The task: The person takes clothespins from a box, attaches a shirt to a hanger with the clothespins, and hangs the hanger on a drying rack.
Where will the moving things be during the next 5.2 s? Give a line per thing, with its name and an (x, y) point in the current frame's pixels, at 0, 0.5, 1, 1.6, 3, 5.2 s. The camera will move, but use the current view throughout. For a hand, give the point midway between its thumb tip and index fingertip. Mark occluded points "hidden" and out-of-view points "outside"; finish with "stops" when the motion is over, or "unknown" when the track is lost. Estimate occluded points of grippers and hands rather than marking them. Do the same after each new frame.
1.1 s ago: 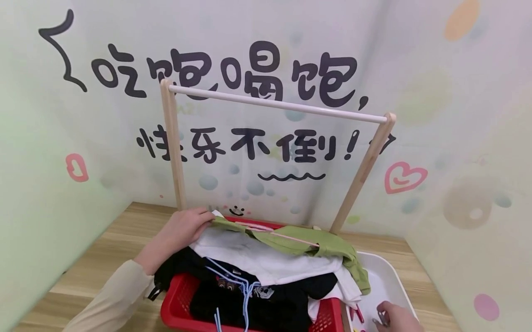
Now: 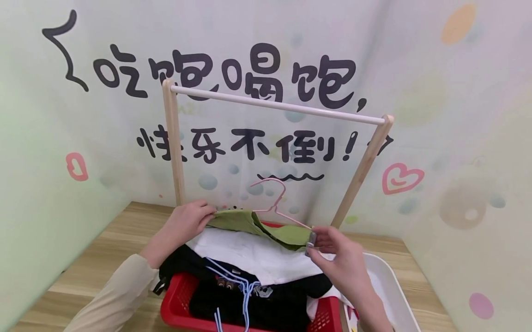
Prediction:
green T-shirt: (281, 236) (257, 225) (299, 238) (295, 238) (280, 236) (285, 236)
gray clothespin: (312, 240) (273, 222) (244, 214) (236, 211) stops
right hand: (309, 242) (270, 225) (240, 214) (234, 209) (279, 241) unknown

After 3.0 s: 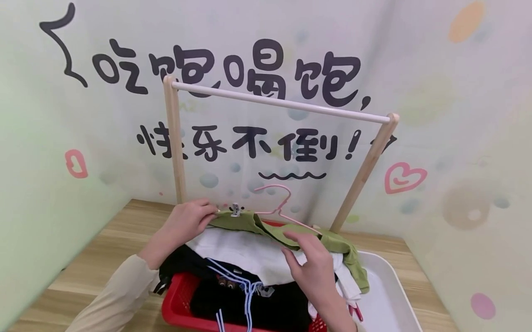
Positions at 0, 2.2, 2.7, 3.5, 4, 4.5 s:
gray clothespin: hidden hidden hidden (387, 289) (361, 257) (341, 238)

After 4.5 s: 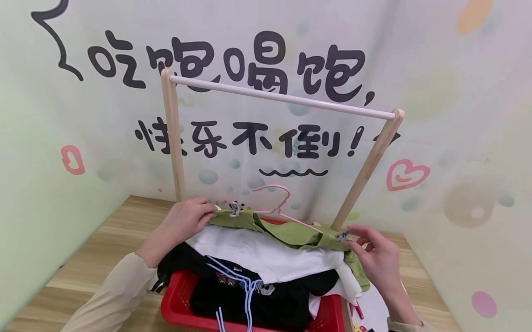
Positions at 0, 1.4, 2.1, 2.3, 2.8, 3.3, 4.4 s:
green T-shirt: (287, 234) (286, 234) (282, 219) (286, 216) (302, 210) (303, 212) (310, 211)
pink wire hanger: (278, 210) (277, 212) (291, 180) (299, 169) (326, 141) (325, 145) (325, 148)
gray clothespin: (234, 208) (234, 209) (249, 179) (257, 167) (282, 137) (283, 141) (288, 141)
gray clothespin: (343, 237) (337, 235) (355, 219) (361, 213) (386, 200) (383, 202) (381, 209)
left hand: (216, 214) (215, 211) (232, 185) (238, 174) (258, 146) (260, 149) (236, 180)
right hand: (346, 236) (340, 240) (359, 226) (366, 221) (389, 208) (386, 210) (386, 288)

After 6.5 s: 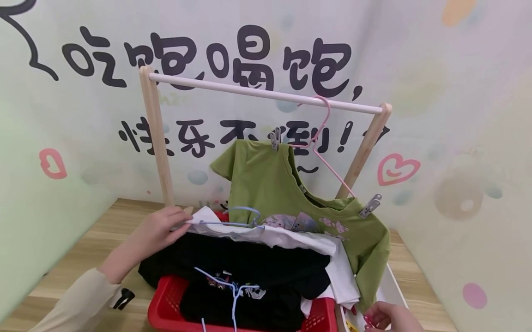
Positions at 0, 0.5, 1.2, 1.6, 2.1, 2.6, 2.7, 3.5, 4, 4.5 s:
white T-shirt: (270, 237) (268, 231) (255, 230) (240, 232) (276, 233) (272, 232) (272, 232) (283, 231) (267, 233) (266, 233)
blue wire hanger: (254, 225) (262, 205) (262, 203) (265, 196) (264, 205) stops
red clothespin: (369, 320) (337, 279) (267, 238) (232, 217) (203, 205) (199, 206) stops
left hand: (192, 223) (195, 211) stops
right hand: (366, 325) (331, 279) (264, 238) (230, 217) (200, 205) (195, 207) (195, 208) (230, 232) (282, 263) (334, 285)

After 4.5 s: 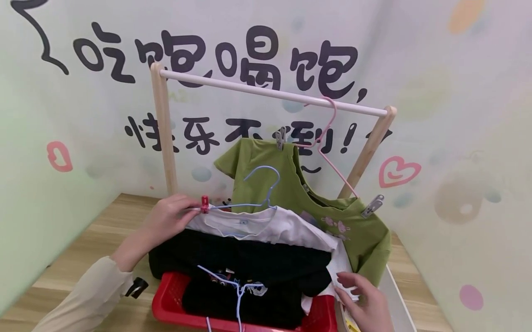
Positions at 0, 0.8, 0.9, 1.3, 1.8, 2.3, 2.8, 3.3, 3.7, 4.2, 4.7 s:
red clothespin: hidden hidden hidden hidden (362, 305) (376, 299) (347, 261) (314, 227) (311, 224) stops
right hand: (335, 283) (348, 310) (348, 311) (349, 311) (362, 313) (378, 301) (353, 264) (322, 230) (317, 226) (311, 227) (313, 234)

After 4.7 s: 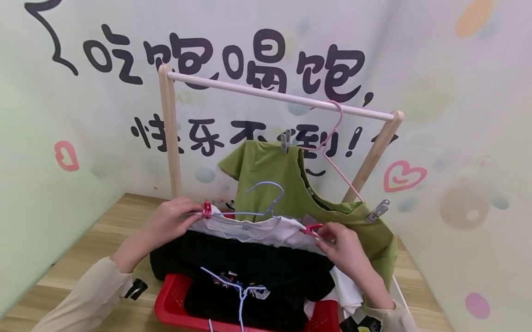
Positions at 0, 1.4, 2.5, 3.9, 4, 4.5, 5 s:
white T-shirt: (270, 235) (272, 228) (276, 215) (289, 208) (289, 208) (288, 211) (286, 212)
blue wire hanger: (270, 212) (273, 191) (295, 150) (310, 127) (309, 128) (307, 134) (305, 139)
red clothespin: (207, 209) (211, 192) (234, 149) (250, 125) (250, 125) (250, 131) (247, 134)
red clothespin: (313, 230) (318, 211) (342, 181) (354, 158) (353, 159) (351, 164) (348, 171)
left hand: (201, 215) (206, 199) (228, 155) (242, 129) (242, 130) (242, 135) (241, 138)
right hand: (317, 238) (328, 224) (352, 198) (365, 175) (364, 175) (362, 182) (357, 190)

